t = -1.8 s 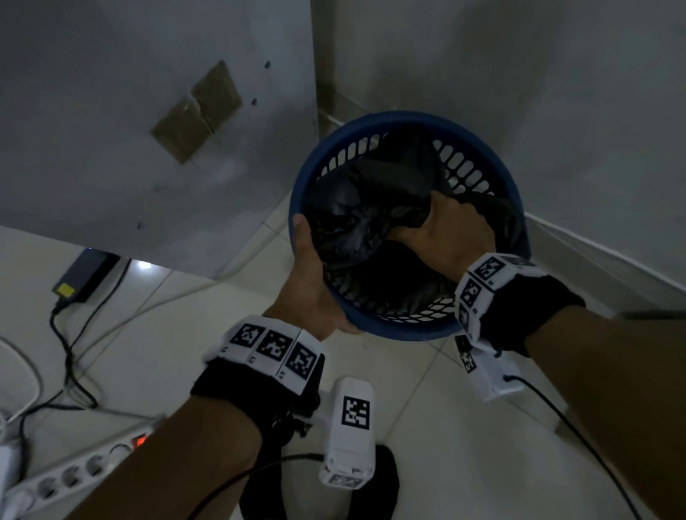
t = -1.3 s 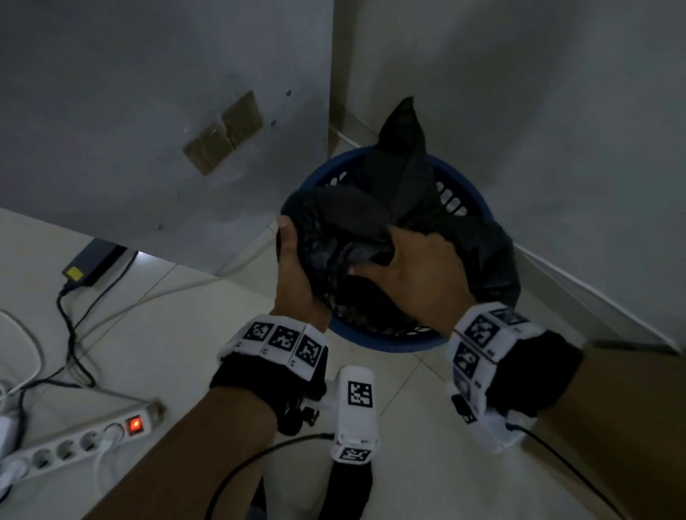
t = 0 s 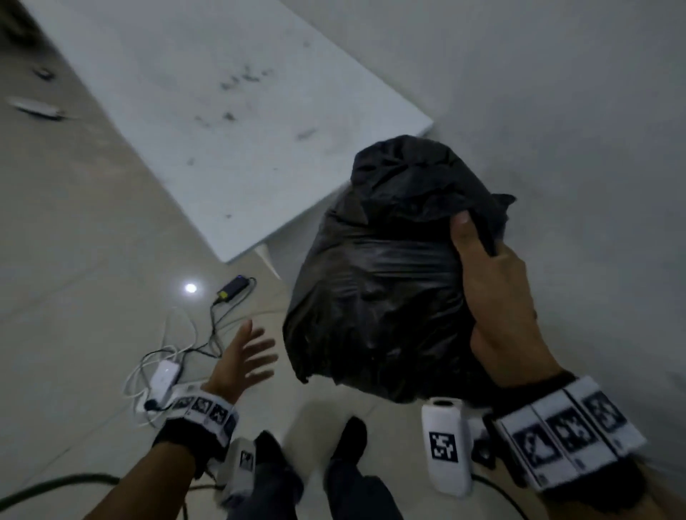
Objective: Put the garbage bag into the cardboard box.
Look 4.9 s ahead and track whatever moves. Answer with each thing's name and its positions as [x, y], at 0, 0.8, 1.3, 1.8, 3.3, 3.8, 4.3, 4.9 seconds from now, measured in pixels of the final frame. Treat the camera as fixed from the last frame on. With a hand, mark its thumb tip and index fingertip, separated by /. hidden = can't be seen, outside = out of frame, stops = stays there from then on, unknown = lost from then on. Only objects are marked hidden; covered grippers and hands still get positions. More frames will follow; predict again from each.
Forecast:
filled black garbage bag: [391, 279] hidden hidden hidden hidden hidden [134, 31] [153, 65]

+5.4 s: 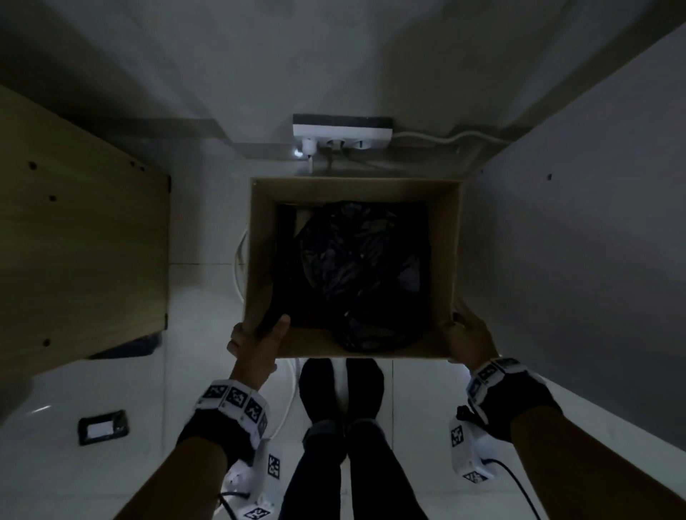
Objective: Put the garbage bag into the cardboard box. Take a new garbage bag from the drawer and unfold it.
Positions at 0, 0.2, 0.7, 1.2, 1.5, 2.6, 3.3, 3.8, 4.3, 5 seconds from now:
filled black garbage bag: [362, 270] [347, 255] [364, 248] [364, 248] [364, 248] hidden hidden hidden hidden hidden
open cardboard box: [352, 268] [335, 249] [368, 252] [368, 252] [368, 252] [368, 252] [368, 252] [368, 252] hidden hidden
left hand: [283, 316]/[247, 321] [258, 300]/[235, 307] [270, 415]/[251, 395] unknown
right hand: [443, 320]/[446, 295] [426, 293]/[434, 265] [435, 394]/[436, 362] unknown

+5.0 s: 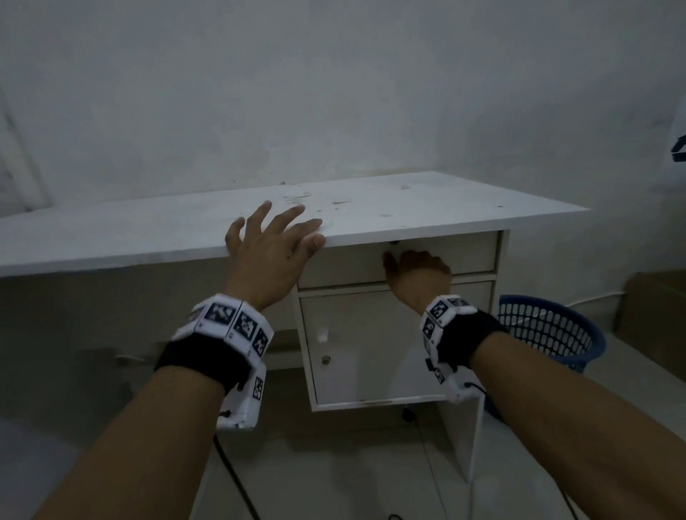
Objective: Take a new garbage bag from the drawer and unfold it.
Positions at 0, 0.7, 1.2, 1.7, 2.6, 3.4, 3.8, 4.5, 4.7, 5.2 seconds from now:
white desk drawer: [397, 261] [423, 294] [424, 317] [418, 315] [418, 315] [423, 317] [415, 283] [396, 261] [396, 265] hidden
empty black garbage bag: hidden hidden hidden hidden [377, 254] [488, 430] [446, 377] [403, 336] [401, 369] [381, 268]
left hand: [322, 233]/[319, 218] [339, 275]/[319, 221] [324, 315]/[308, 225] [323, 310]/[305, 222] [326, 308]/[304, 225] [330, 311]/[305, 226] [314, 278]/[301, 225] [321, 281]/[305, 229] [322, 274]/[298, 224] [214, 130]/[210, 190]
right hand: [386, 248]/[403, 269] [415, 269]/[431, 275] [406, 292]/[435, 296] [358, 276]/[389, 247] [414, 227]/[439, 262] [417, 352]/[438, 339] [403, 285]/[422, 279] [387, 265]/[397, 245] [388, 282]/[403, 288] [370, 160]/[393, 200]

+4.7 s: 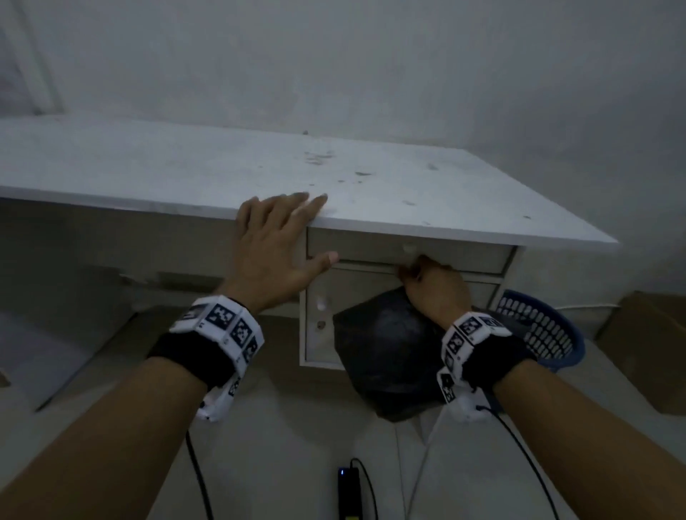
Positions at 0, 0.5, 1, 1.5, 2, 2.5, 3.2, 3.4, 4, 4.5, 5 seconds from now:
empty black garbage bag: [391, 352] [401, 293] outside [257, 75] [279, 101] [288, 105] [277, 107] [271, 111] [235, 106] [233, 76] [256, 90]
left hand: [335, 258]/[320, 200] [253, 101]/[242, 170] outside [200, 51]/[208, 83] [239, 83]/[232, 102] [241, 67]/[231, 115] [241, 87]/[246, 120] [245, 114]/[250, 138] [151, 106]/[159, 129] [182, 66]/[157, 66] [200, 67]/[188, 74]
right hand: [396, 269]/[410, 276] [410, 157]/[425, 208] outside [268, 100]/[263, 102] [265, 98]/[285, 109] [251, 151]/[245, 149] [311, 129]/[313, 135] [284, 125]/[302, 133] [292, 126]/[303, 144] [236, 102]/[235, 103] [289, 104]/[293, 113]

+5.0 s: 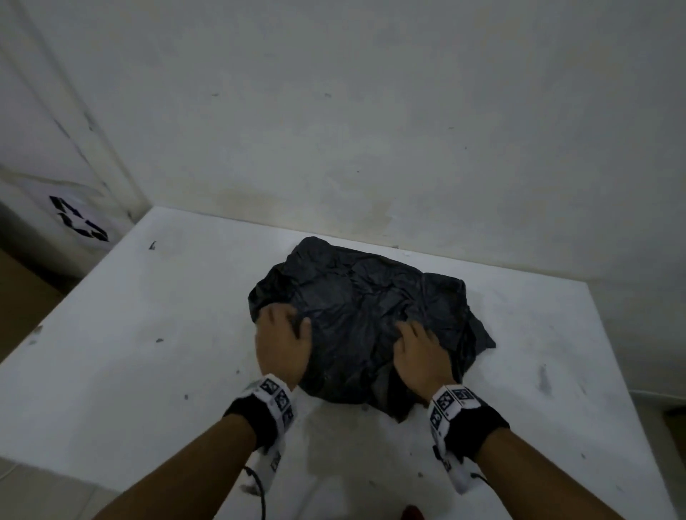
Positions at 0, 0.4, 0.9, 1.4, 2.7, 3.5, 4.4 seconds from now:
empty black garbage bag: [362, 324] [368, 339] [354, 349] [337, 340] [380, 339] [395, 349] [392, 337]
left hand: [307, 317]/[294, 316] [341, 332]/[312, 310] [371, 344]/[355, 342] [377, 333]/[383, 338] [300, 301]/[291, 310] [351, 356]/[356, 328] [317, 310]/[279, 288]
right hand: [397, 340]/[396, 325] [391, 355]/[397, 363] [423, 332]/[435, 332] [403, 328]/[415, 342] [465, 340]/[490, 330] [383, 379]/[391, 342] [394, 296]/[392, 301]

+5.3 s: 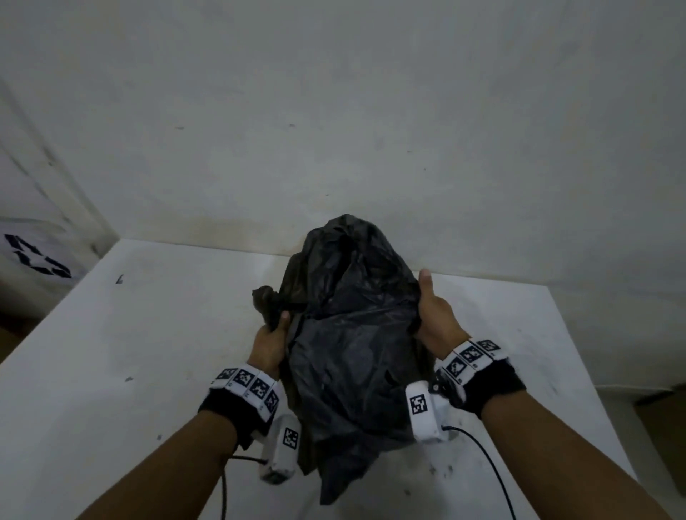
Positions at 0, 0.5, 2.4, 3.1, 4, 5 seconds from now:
empty black garbage bag: [352, 343] [357, 342] [328, 335] [329, 339] [333, 351] [355, 363]
left hand: [288, 310]/[294, 321] [332, 289]/[322, 299] [288, 334]/[269, 328] [396, 333]/[389, 315] [321, 380]/[302, 352] [199, 379]/[187, 396]
right hand: [423, 262]/[395, 299] [324, 325]/[375, 275] [472, 282]/[464, 282] [416, 319]/[417, 286] [404, 373]/[412, 347] [284, 374]/[299, 357]

